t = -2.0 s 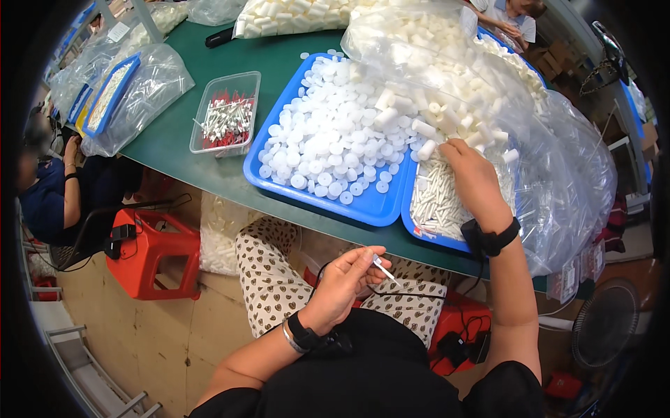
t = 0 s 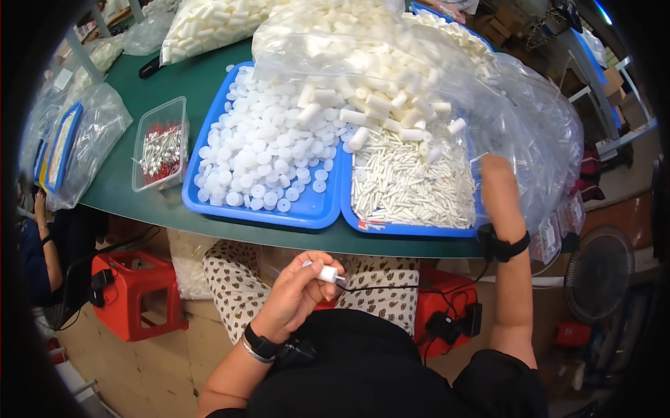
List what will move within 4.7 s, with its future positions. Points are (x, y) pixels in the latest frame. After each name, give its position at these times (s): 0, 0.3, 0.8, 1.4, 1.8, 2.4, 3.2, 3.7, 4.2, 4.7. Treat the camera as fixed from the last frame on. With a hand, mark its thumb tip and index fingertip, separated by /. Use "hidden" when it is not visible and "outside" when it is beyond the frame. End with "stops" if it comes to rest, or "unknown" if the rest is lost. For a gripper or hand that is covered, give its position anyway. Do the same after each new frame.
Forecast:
white stem with plastic disc cap: (310, 266) (317, 259) (313, 268) (321, 271) (312, 280) (311, 278) (307, 275) hidden hidden hidden
white foam cylinder: (328, 274) (339, 261) (330, 265) (333, 272) (318, 282) (317, 281) (317, 282) hidden hidden hidden
small clear tube: hidden (362, 261) (353, 262) hidden hidden hidden (331, 290) hidden hidden hidden
left hand: (319, 262)/(327, 262) (325, 249)/(332, 251) (331, 269)/(333, 253) (314, 258)/(339, 234) (303, 267)/(327, 257) (301, 265)/(322, 258) (292, 258)/(324, 253) (301, 270)/(318, 271) (310, 223)/(312, 214) (319, 191)/(321, 179)
right hand: (491, 173)/(485, 165) (384, 265)/(382, 250) (349, 271)/(345, 258) (330, 277)/(330, 262) (318, 289)/(316, 275) (317, 286)/(316, 274) (319, 266)/(311, 291) (322, 270)/(328, 262) (431, 183)/(433, 175) (433, 180)/(430, 171)

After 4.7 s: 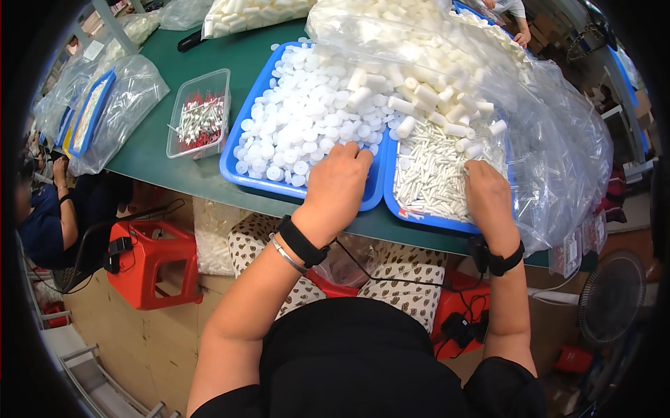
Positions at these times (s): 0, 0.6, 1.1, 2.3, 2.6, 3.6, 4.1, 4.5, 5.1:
translucent plastic disc: hidden (381, 226) (367, 231) (355, 234) (358, 231) (349, 222) (370, 239) (363, 239) (368, 246)
white stem with red wire: hidden (430, 226) (406, 234) (370, 248) (376, 241) (371, 229) (378, 243) (378, 251) (380, 268)
left hand: (360, 175)/(365, 163) (367, 218)/(381, 211) (353, 226)/(366, 221) (347, 230)/(363, 225) (345, 228)/(364, 220) (342, 223)/(355, 206) (366, 242)/(377, 224) (353, 234)/(372, 226) (361, 245)/(381, 239)
right hand: (472, 177)/(470, 168) (430, 229)/(419, 217) (402, 238)/(399, 228) (421, 201)/(421, 195) (457, 162)/(457, 157) (402, 239)/(406, 231) (388, 247)/(385, 241) (473, 155)/(464, 144) (392, 248)/(385, 244)

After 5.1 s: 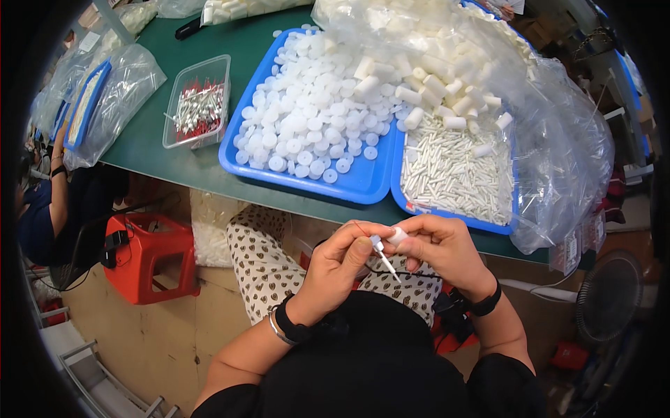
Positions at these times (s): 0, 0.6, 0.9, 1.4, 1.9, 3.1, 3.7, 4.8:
translucent plastic disc: (375, 241) (376, 250) (382, 255) (388, 254) (375, 255) (360, 254) (357, 240) (347, 238)
white foam cylinder: (397, 236) (394, 267) (388, 268) (399, 267) (390, 268) (376, 253) (373, 242) (360, 244)
left hand: (368, 240)/(388, 233) (373, 248)/(386, 244) (374, 246)/(387, 244) (392, 266)/(395, 241) (379, 250)/(391, 252) (381, 257)/(390, 232) (347, 229)/(376, 210) (331, 228)/(369, 215)
right hand: (399, 243)/(391, 239) (394, 257)/(389, 254) (391, 264)/(390, 250) (410, 263)/(402, 254) (508, 153)/(502, 142) (380, 262)/(378, 248) (368, 248)/(372, 233) (354, 250)/(358, 236)

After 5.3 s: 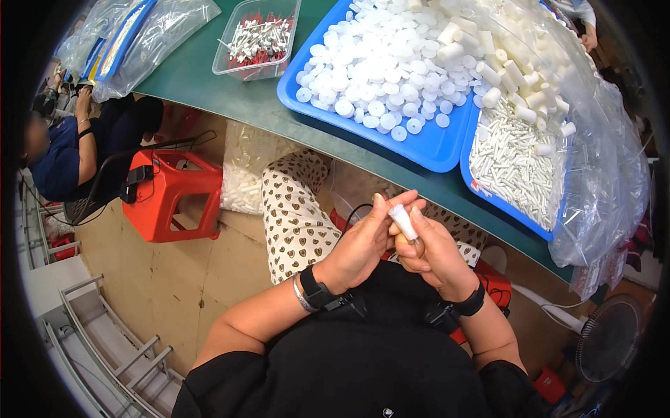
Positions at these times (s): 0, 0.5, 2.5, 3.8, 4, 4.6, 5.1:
translucent plastic disc: (396, 210) (395, 216) (440, 214) hidden hidden hidden hidden
white foam cylinder: (405, 224) (397, 228) (435, 232) hidden hidden hidden hidden
clear plastic tub: (256, 37) (256, 37) (256, 37) (256, 37) (256, 37) (355, 14) (530, 131)
pile of red-wired stems: (259, 41) (259, 41) (259, 41) (259, 41) (259, 41) (345, 24) (523, 126)
left hand: (379, 194)/(415, 195) (386, 204)/(413, 198) (436, 216)/(437, 217) (361, 202)/(370, 190) (242, 72)/(237, 76) (283, 45)/(271, 54) (498, 112)/(483, 107)
right hand: (417, 209)/(392, 229) (403, 216)/(390, 232) (446, 222)/(429, 219) (401, 237)/(407, 231) (402, 240)/(410, 232) (474, 223)/(476, 200) (559, 155)/(560, 143)

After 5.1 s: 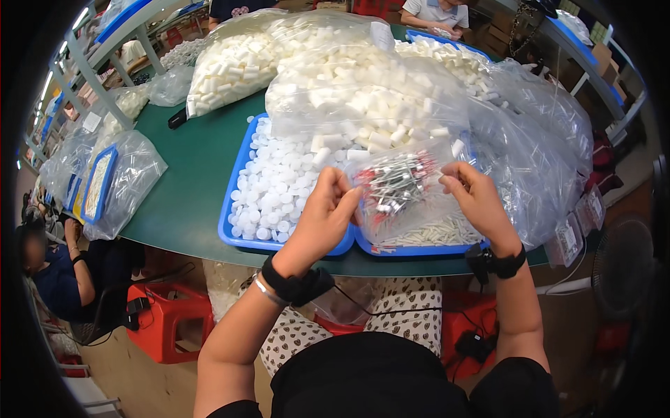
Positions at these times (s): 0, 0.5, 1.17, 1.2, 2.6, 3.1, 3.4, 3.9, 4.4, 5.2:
clear plastic tub: (403, 183) (416, 176) (415, 143) (411, 140) (504, 292) (524, 283) (528, 280) (527, 280) (528, 281) (547, 287)
pile of red-wired stems: (397, 182) (414, 177) (408, 187) stops
clear tub of wired parts: hidden hidden hidden hidden (566, 242) (553, 267) (542, 279) (537, 282) (533, 281) (551, 283)
left hand: (360, 189)/(349, 192) (376, 161)/(369, 161) (367, 155)/(358, 156) (360, 153)/(352, 155) (479, 293)/(472, 293) (522, 290)/(503, 272) (513, 295)/(506, 277) (513, 301)/(500, 275) (517, 309)/(508, 276) (524, 329)/(531, 288)
right hand: (446, 180)/(445, 169) (451, 176)/(460, 172) (452, 168)/(461, 155) (452, 168)/(463, 153) (577, 255)/(573, 258) (572, 291)/(568, 291) (557, 302)/(550, 304) (552, 305)/(546, 307) (545, 308)/(540, 307) (549, 303)/(546, 298)

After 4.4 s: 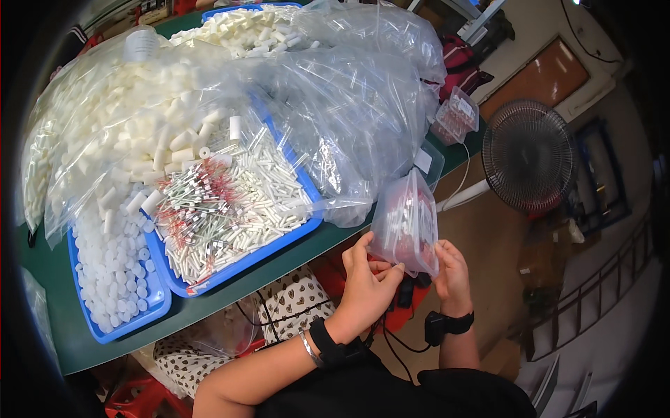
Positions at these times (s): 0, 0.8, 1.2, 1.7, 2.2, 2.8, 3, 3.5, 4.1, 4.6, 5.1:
clear plastic tub: (401, 226) (435, 213) (437, 161) (435, 158) (435, 158) (435, 158) (435, 158) (435, 158) (435, 158) (435, 158) hidden
pile of red-wired stems: (198, 200) (198, 200) (198, 200) (198, 200) (198, 200) (198, 200) (198, 200) (217, 186) (221, 184) (219, 183) (217, 174)
clear tub of wired parts: (409, 222) (439, 207) (442, 155) (438, 152) (438, 152) (438, 152) (438, 152) (438, 152) (438, 152) (438, 152) hidden
left hand: (399, 267)/(370, 233) (419, 287)/(403, 238) (383, 293)/(381, 264) unknown
right hand: (440, 242)/(433, 243) (446, 229)/(439, 225) (461, 172)/(456, 169) (417, 189)/(418, 183) (237, 223)/(233, 216) (209, 167)/(208, 156) (213, 179)/(209, 158) (245, 191)/(215, 164) (244, 182)/(230, 168) (245, 182)/(235, 163) (242, 147)/(231, 139)

